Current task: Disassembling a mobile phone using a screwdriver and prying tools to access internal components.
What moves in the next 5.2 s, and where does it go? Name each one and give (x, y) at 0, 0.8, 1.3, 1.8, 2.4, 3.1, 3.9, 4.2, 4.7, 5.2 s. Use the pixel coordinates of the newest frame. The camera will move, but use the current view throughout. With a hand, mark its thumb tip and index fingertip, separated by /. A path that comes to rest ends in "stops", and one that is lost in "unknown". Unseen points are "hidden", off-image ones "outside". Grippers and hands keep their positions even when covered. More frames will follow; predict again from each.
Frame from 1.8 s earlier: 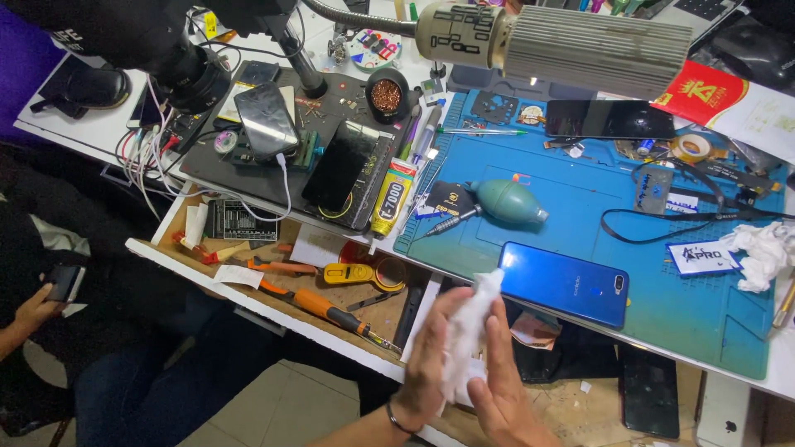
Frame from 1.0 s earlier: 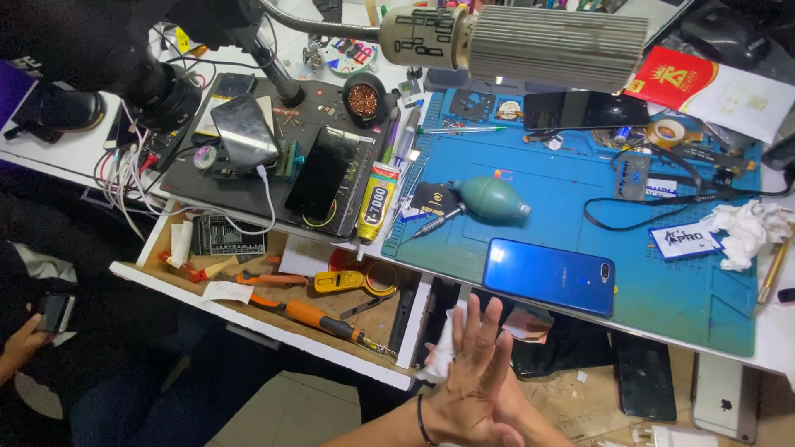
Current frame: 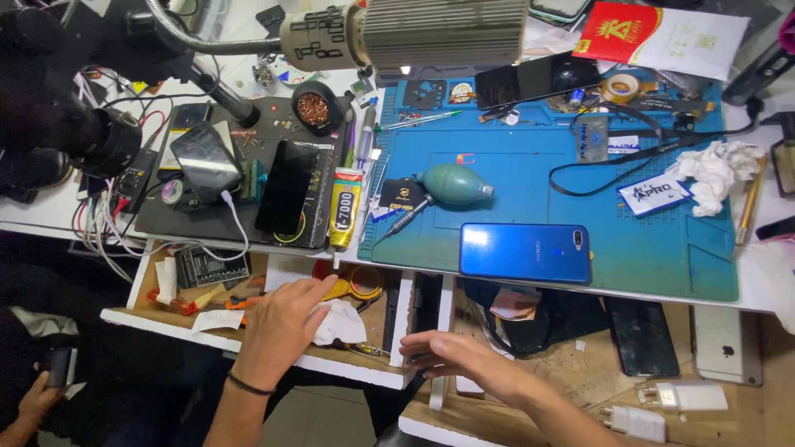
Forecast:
left hand: (325, 310)/(332, 276) (488, 280)/(516, 226) (494, 256)/(513, 219) (497, 227)/(509, 210) (499, 262)/(513, 221) (492, 277)/(518, 254) (486, 276)/(508, 264) (484, 278)/(509, 239) (480, 277)/(508, 229) (471, 283)/(492, 212)
right hand: (431, 339)/(400, 344) (434, 376)/(412, 366) (435, 374)/(414, 362) (435, 373)/(414, 360) (435, 375)/(414, 362) (452, 330)/(442, 323) (479, 291)/(466, 297) (487, 284)/(478, 306) (490, 281)/(481, 300) (493, 277)/(482, 293)

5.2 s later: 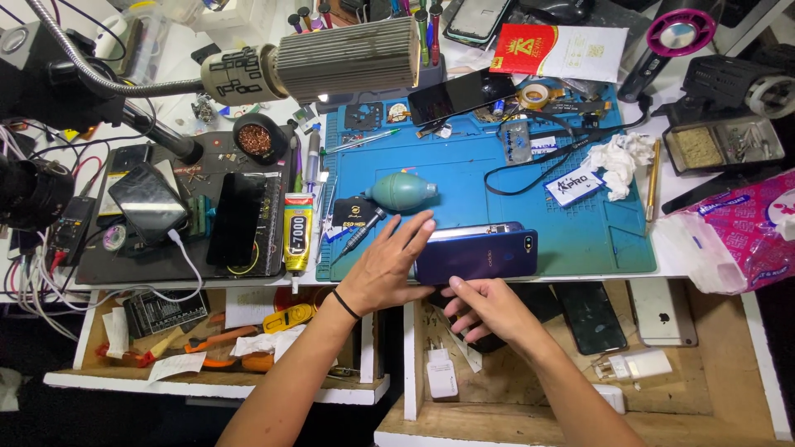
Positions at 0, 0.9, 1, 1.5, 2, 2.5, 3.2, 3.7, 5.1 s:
blue Oppo smartphone: (476, 255) (470, 253) (467, 252) (465, 251) (463, 249) (475, 248) (468, 251) (468, 251) (454, 249)
green rubber air blower: (401, 192) (401, 192) (401, 192) (401, 192) (401, 192) (401, 192) (401, 192) (401, 192) (371, 163)
left hand: (431, 289)/(437, 219) (426, 301)/(422, 225) (433, 304)/(414, 231) (448, 308)/(412, 242) (407, 301)/(418, 295) (427, 282)/(451, 287) (443, 290)/(460, 292) (466, 296)/(478, 294) (360, 185)/(362, 141)
right hand: (449, 280)/(443, 297) (459, 277)/(448, 301) (460, 276)/(451, 301) (460, 283)/(450, 303) (462, 281)/(460, 302) (486, 275)/(482, 293) (491, 267)/(486, 285) (502, 261)/(499, 269) (440, 305)/(451, 241)

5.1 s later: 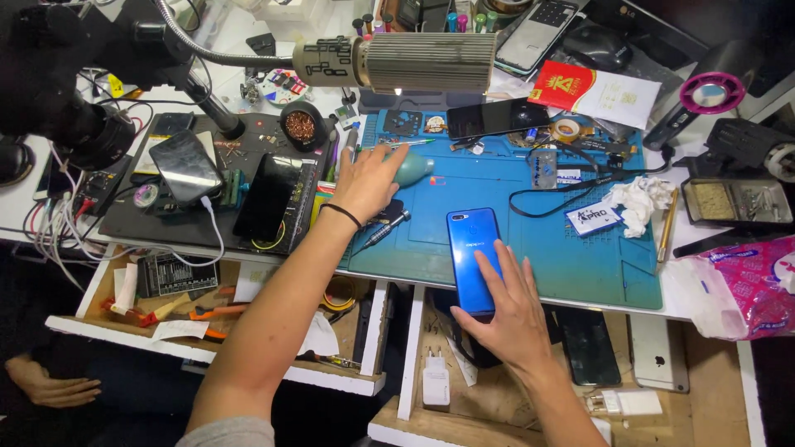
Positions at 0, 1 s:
green rubber air blower: (406, 169) (390, 181)
left hand: (393, 188)/(403, 147) (456, 293)/(462, 297)

